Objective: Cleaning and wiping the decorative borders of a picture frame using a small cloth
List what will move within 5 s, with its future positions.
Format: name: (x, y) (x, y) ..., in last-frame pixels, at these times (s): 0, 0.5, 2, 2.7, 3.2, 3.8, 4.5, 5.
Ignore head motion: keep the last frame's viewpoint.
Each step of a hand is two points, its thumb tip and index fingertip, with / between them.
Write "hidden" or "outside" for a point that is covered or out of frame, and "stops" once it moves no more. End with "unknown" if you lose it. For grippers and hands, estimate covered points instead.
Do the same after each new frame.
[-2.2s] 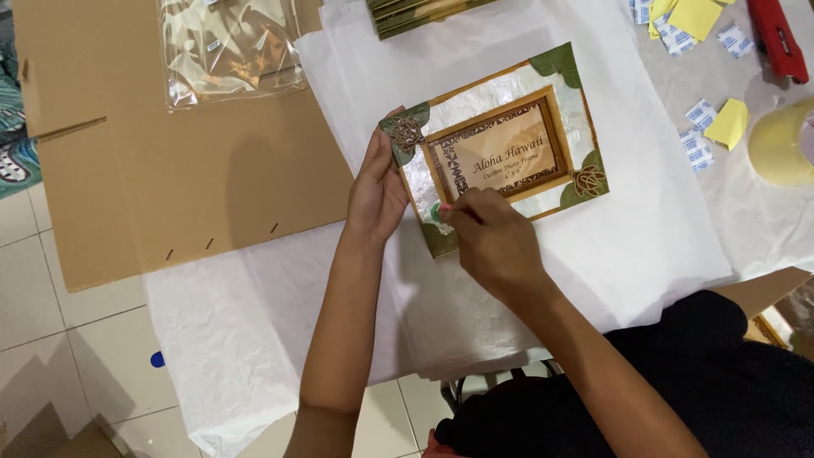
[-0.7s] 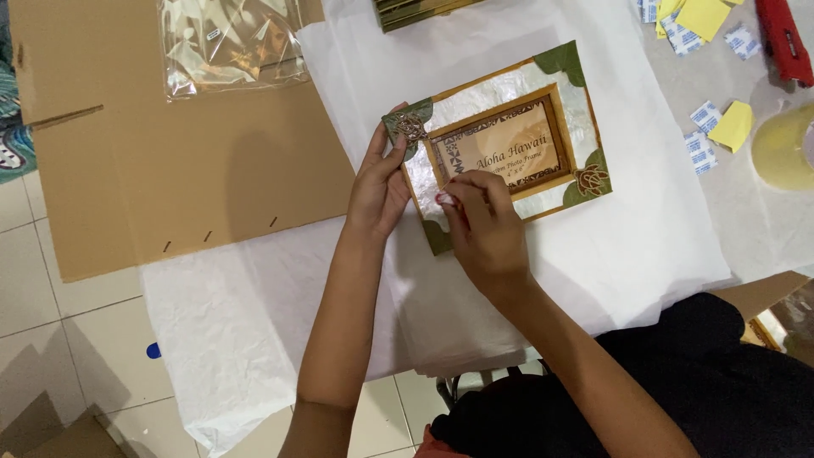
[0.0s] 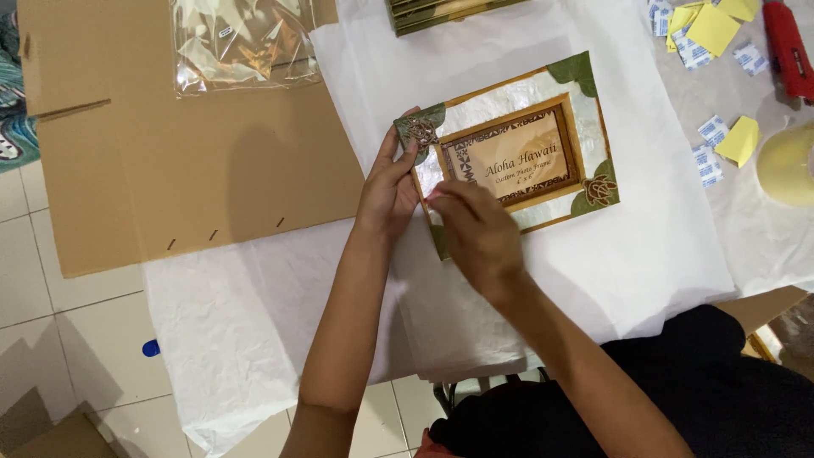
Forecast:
small multicolored cloth: (436, 195) (435, 198) (445, 159) (446, 157) (439, 145) (443, 125) (458, 160) (466, 201)
right hand: (438, 203)/(432, 202) (443, 195)/(444, 184) (430, 163)/(428, 162) (455, 151)/(451, 147) (436, 145)/(436, 146) (451, 133)/(442, 130) (455, 159)/(447, 152) (471, 201)/(458, 199)

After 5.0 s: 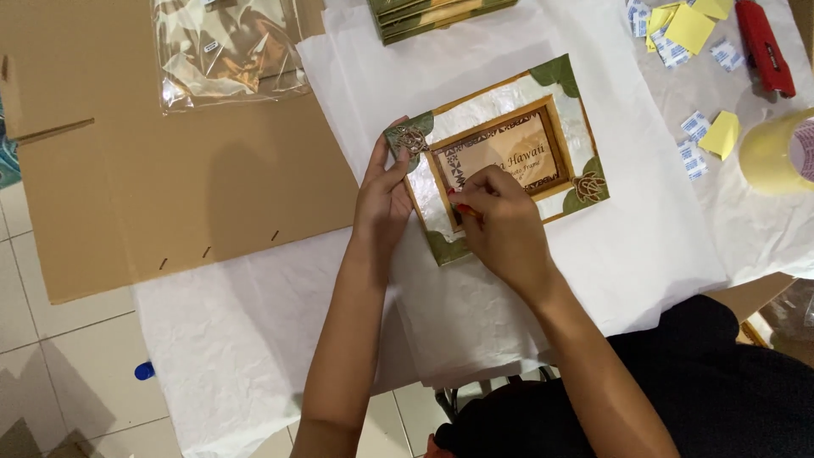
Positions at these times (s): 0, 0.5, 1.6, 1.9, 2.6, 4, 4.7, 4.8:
small multicolored cloth: (459, 204) (461, 178) (473, 209) (480, 204) (536, 181) (518, 188) (538, 182) (526, 187)
right hand: (465, 203)/(452, 202) (454, 178)/(446, 172) (487, 213)/(475, 219) (495, 214)/(480, 218) (557, 197)/(533, 193) (535, 202)/(516, 208) (558, 195)/(537, 200) (537, 199)/(526, 204)

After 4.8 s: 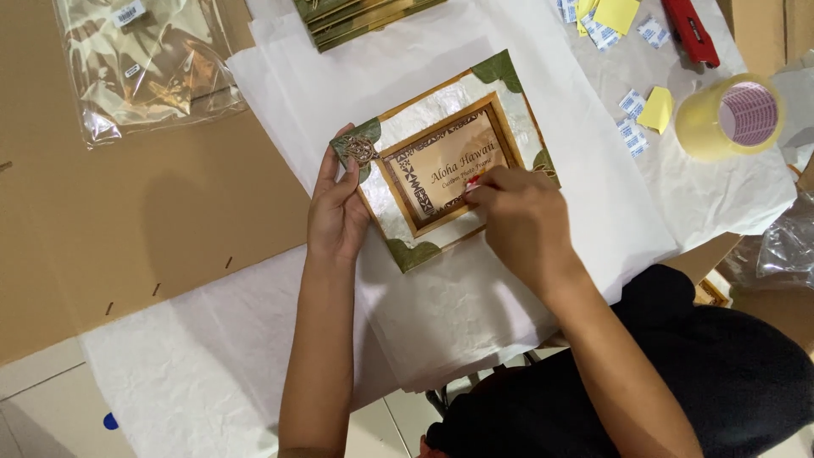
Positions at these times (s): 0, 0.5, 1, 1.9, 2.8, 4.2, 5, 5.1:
small multicolored cloth: (473, 186) (422, 211) (482, 185) (488, 124) (435, 137) (416, 151) (448, 147) (453, 146)
right hand: (485, 197)/(476, 203) (432, 224)/(420, 228) (487, 198)/(478, 200) (490, 147)/(482, 128) (420, 172)/(415, 147) (421, 187)/(403, 162) (447, 163)/(431, 141) (456, 163)/(437, 139)

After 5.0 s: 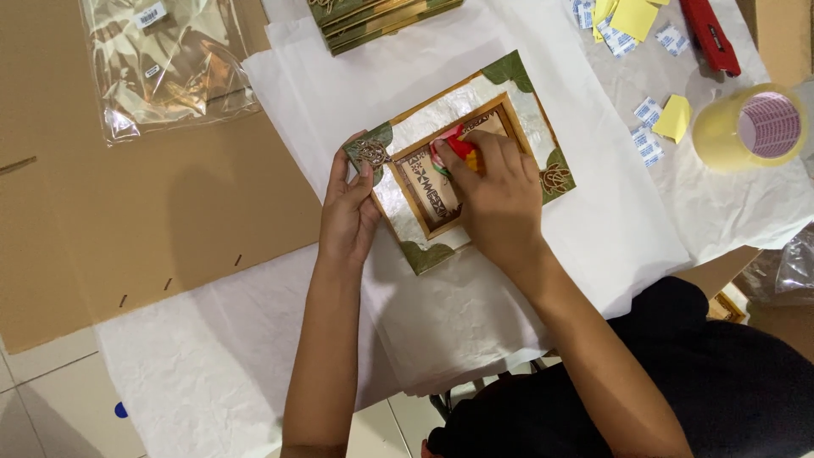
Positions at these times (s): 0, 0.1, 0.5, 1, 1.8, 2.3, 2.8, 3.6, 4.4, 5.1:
green-cornered Aloha Hawaii picture frame: (462, 162) (461, 162) (462, 164) (462, 163) (463, 161) (463, 164) (465, 169) (478, 185) (475, 202) (474, 198)
small multicolored cloth: (457, 150) (462, 150) (489, 137) (480, 129) (418, 164) (493, 134) (461, 160) (468, 230) (466, 247) (487, 218)
left hand: (363, 163)/(357, 134) (362, 161)/(356, 135) (365, 162)/(357, 134) (364, 162)/(357, 136) (366, 161)/(361, 134) (367, 163)/(361, 136) (368, 161)/(365, 140) (388, 166)/(388, 154) (408, 179)/(396, 194) (404, 178)/(395, 191)
right hand: (455, 166)/(440, 144) (465, 166)/(447, 142) (489, 150)/(472, 130) (482, 161)/(481, 115) (398, 225)/(402, 166) (461, 172)/(487, 123) (423, 213)/(446, 155) (489, 244)/(466, 238) (489, 262)/(475, 261) (502, 223)/(495, 218)

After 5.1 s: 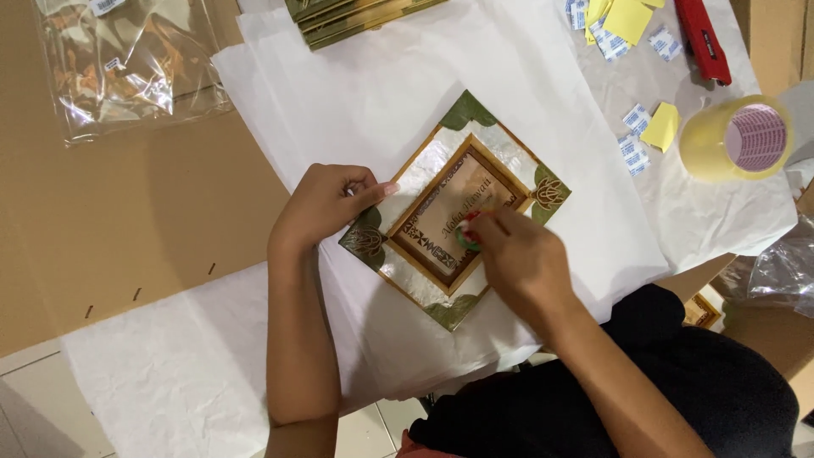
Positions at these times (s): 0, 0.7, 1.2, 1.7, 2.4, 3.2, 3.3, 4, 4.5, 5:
small multicolored cloth: (469, 230) (491, 195) (439, 236) (482, 185) (428, 207) (424, 161) (410, 175) (448, 135) (409, 173) (452, 140)
right hand: (484, 236)/(477, 230) (500, 196)/(499, 194) (439, 253)/(440, 249) (481, 189)/(483, 194) (420, 224)/(417, 205) (437, 193)/(412, 161) (418, 217)/(401, 178) (470, 175)/(444, 131) (429, 205)/(399, 175) (474, 169)/(447, 132)

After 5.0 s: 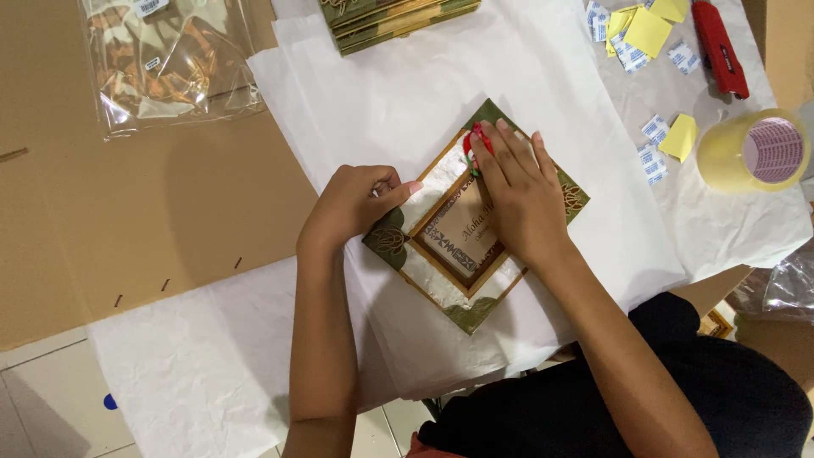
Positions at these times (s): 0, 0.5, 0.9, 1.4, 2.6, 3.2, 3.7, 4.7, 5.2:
small multicolored cloth: (477, 144) (502, 118) (462, 145) (494, 128) (482, 137) (458, 157) (460, 155) (422, 193) (407, 230)
left hand: (412, 186)/(400, 199) (412, 185)/(400, 200) (412, 187)/(400, 201) (411, 185)/(400, 200) (412, 185)/(400, 200) (414, 186)/(401, 199) (413, 184)/(400, 199) (390, 156)/(394, 206) (404, 162)/(402, 205)
right hand: (497, 173)/(474, 136) (519, 157)/(502, 105) (473, 192)/(455, 146) (507, 170)/(497, 112) (495, 176)/(478, 130) (479, 201)/(455, 149) (473, 195)/(458, 146) (403, 244)/(406, 188) (396, 287)/(381, 238)

